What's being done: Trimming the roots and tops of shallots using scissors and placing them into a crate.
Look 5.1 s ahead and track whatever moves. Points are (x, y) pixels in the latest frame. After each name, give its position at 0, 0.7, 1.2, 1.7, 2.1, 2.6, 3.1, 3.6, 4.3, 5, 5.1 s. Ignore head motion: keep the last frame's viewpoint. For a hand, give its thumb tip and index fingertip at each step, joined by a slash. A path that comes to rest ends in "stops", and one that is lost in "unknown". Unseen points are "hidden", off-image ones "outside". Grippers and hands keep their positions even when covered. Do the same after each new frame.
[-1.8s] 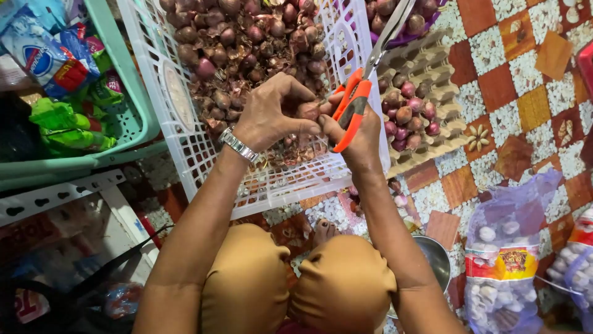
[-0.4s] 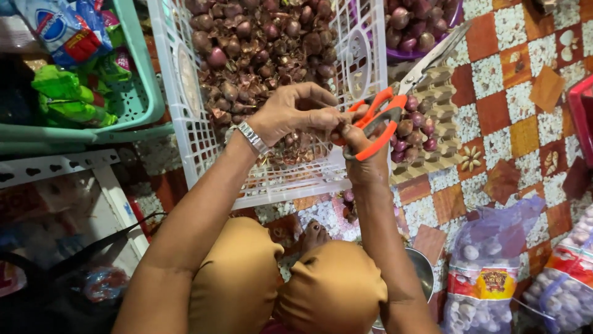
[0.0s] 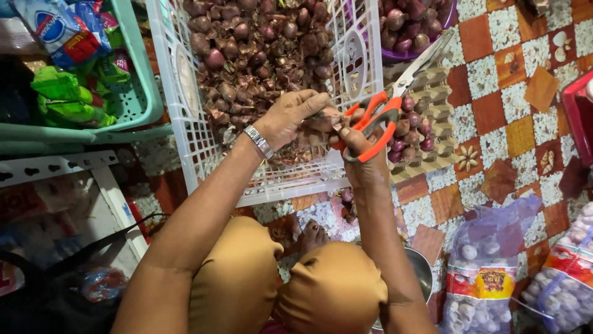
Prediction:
orange-handled scissors: (389, 100) (463, 132) (402, 207) (481, 201) (457, 164) (369, 88) (325, 115) (316, 116) (321, 105) (356, 67) (353, 71)
shallot: (327, 118) (398, 141) (378, 217) (367, 197) stops
shallot: hidden hidden hidden hidden hidden (315, 91) (258, 49) (259, 51) (259, 52) (300, 84) (307, 87)
left hand: (323, 95)/(328, 106) (385, 161)/(394, 120) (312, 88)/(308, 71) (307, 127)/(309, 127) (316, 124)/(312, 124) (310, 71)/(320, 70) (262, 60)/(255, 31) (275, 68)/(261, 34) (274, 61)/(264, 38) (295, 79)/(302, 61) (310, 89)/(315, 67)
right hand: (343, 134)/(356, 122) (406, 149)/(438, 116) (377, 213)/(385, 213) (442, 194)/(455, 198) (409, 168)/(419, 170) (328, 122)/(341, 107) (324, 154)/(336, 140) (321, 154)/(332, 145) (315, 135)/(328, 138) (305, 92)/(323, 74) (302, 99)/(323, 77)

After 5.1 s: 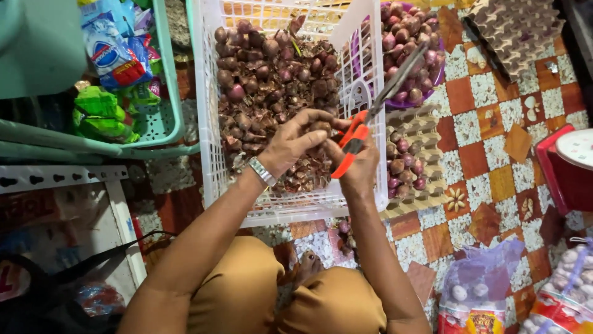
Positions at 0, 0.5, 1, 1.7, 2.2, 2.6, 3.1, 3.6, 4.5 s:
orange-handled scissors: (365, 119) (348, 123) (477, 172) (457, 182) (388, 121) (334, 102) (363, 105) (301, 125) (304, 125)
shallot: (322, 129) (330, 130) (450, 168) hidden hidden hidden hidden hidden hidden
shallot: hidden hidden hidden hidden (312, 104) (311, 114) (320, 124) (245, 78) (276, 89)
shallot: hidden hidden hidden hidden (309, 135) (292, 128) (271, 119) (250, 110) (270, 115)
left hand: (325, 132)/(329, 113) (324, 116)/(321, 119) (353, 81)/(338, 86) (310, 154)/(312, 154) (316, 107)/(315, 102) (308, 107)/(316, 110) (317, 117)/(316, 118) (241, 66)/(242, 59) (272, 80)/(277, 77)
right hand: (317, 140)/(337, 122) (328, 142)/(345, 130) (442, 174)/(456, 166) (432, 187)/(444, 186) (357, 143)/(366, 129) (303, 125)/(316, 112) (327, 124)/(339, 118) (295, 150)/(307, 147) (296, 149)/(307, 147)

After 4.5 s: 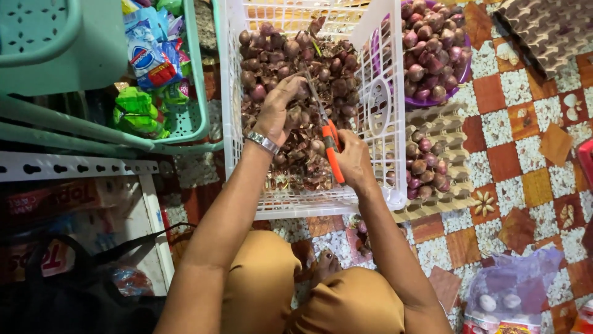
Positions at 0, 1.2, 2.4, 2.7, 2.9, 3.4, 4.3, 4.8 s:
orange-handled scissors: (326, 125) (352, 115) (370, 117) (365, 114) (393, 115) (383, 105) (510, 189) (458, 217)
shallot: (300, 90) (280, 89) (343, 124) (342, 126) (349, 124) (342, 124) (481, 192) hidden
shallot: (294, 115) (289, 110) hidden hidden hidden hidden (333, 111) (340, 117)
left hand: (297, 80)/(302, 78) (272, 77)/(284, 87) (341, 127)/(338, 115) (334, 116)/(332, 118) (326, 106)/(324, 117) (347, 130)/(345, 113) (329, 118)/(331, 98) (336, 131)/(342, 102)
right hand: (317, 149)/(329, 147) (325, 138)/(335, 140) (336, 137)/(352, 119) (334, 144)/(348, 124) (352, 132)/(360, 116) (350, 132)/(355, 121) (477, 189)/(486, 191) (433, 218)/(442, 215)

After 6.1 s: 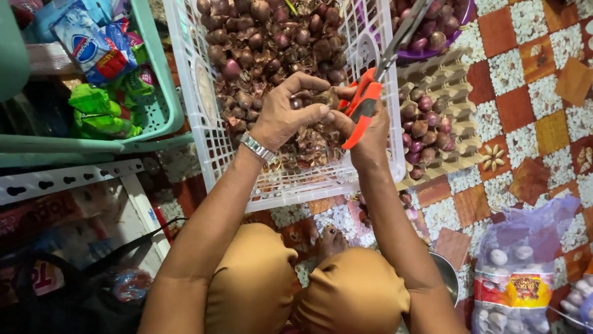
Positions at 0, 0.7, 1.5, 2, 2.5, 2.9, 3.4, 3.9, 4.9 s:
orange-handled scissors: (374, 80) (335, 94) (319, 107) (320, 109) (345, 95) (352, 94) (378, 78) stops
shallot: (324, 100) (288, 74) (271, 62) (270, 61) (287, 69) (280, 58) (324, 105) (331, 105) (333, 102)
left hand: (329, 112)/(325, 84) (283, 68)/(288, 54) (276, 72)/(273, 42) (264, 54)/(274, 47) (284, 74)/(289, 48) (264, 54)/(282, 52) (329, 123)/(323, 86) (330, 114)/(333, 91) (324, 93)/(326, 98)
right hand: (324, 115)/(343, 96) (327, 121)/(333, 113) (314, 134)/(332, 133) (313, 135)/(324, 137) (325, 120)/(330, 115) (341, 117)/(331, 116) (339, 110)/(348, 92) (338, 112)/(352, 93) (331, 117)/(343, 91)

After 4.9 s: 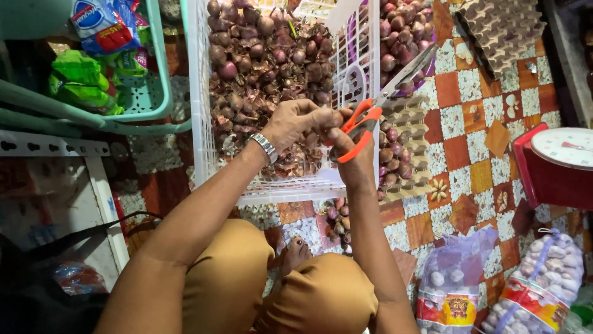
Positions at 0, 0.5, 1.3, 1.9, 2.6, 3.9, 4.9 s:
orange-handled scissors: (375, 106) (381, 117) (388, 239) (356, 263) (389, 213) (358, 89) (321, 109)
shallot: (332, 120) (345, 131) (366, 244) hidden hidden hidden hidden
handful of shallots: hidden hidden hidden hidden (292, 94) (297, 107) (254, 63)
left hand: (324, 111)/(323, 116) (325, 116)/(322, 110) (296, 103)/(296, 100) (291, 161)/(299, 157) (296, 115)/(301, 98) (297, 91)/(294, 95) (274, 65)/(269, 54)
right hand: (332, 131)/(341, 111) (362, 131)/(351, 130) (364, 239)/(373, 238) (395, 273)/(407, 261) (361, 222)/(379, 211) (332, 111)/(332, 113) (317, 137)/(323, 130)

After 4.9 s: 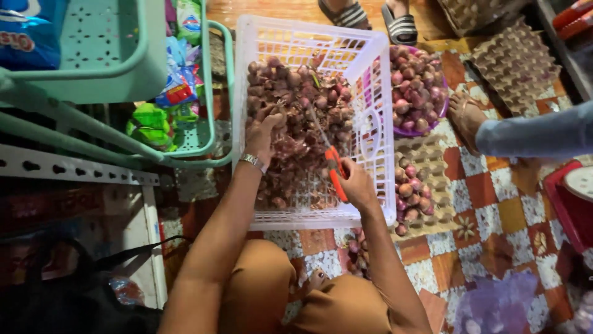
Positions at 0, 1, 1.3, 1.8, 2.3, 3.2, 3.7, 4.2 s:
orange-handled scissors: (330, 150) (330, 154) (326, 155) (320, 159) (321, 161) (323, 161) (393, 163) (343, 150)
handful of shallots: (275, 116) (280, 122) (276, 117) (290, 130) (291, 133) (287, 130) (316, 146) hidden
left hand: (291, 117)/(287, 109) (280, 110)/(284, 118) (274, 111)/(271, 111) (294, 130)/(295, 118) (298, 130)/(296, 125) (295, 145)/(293, 115) (315, 134)/(327, 140) (285, 142)/(286, 144)
right hand: (327, 173)/(333, 168) (324, 174)/(331, 176) (322, 176)/(328, 177) (317, 181)/(325, 181) (319, 180)/(327, 184) (326, 186)/(341, 184) (354, 187)/(363, 178) (332, 177)/(349, 158)

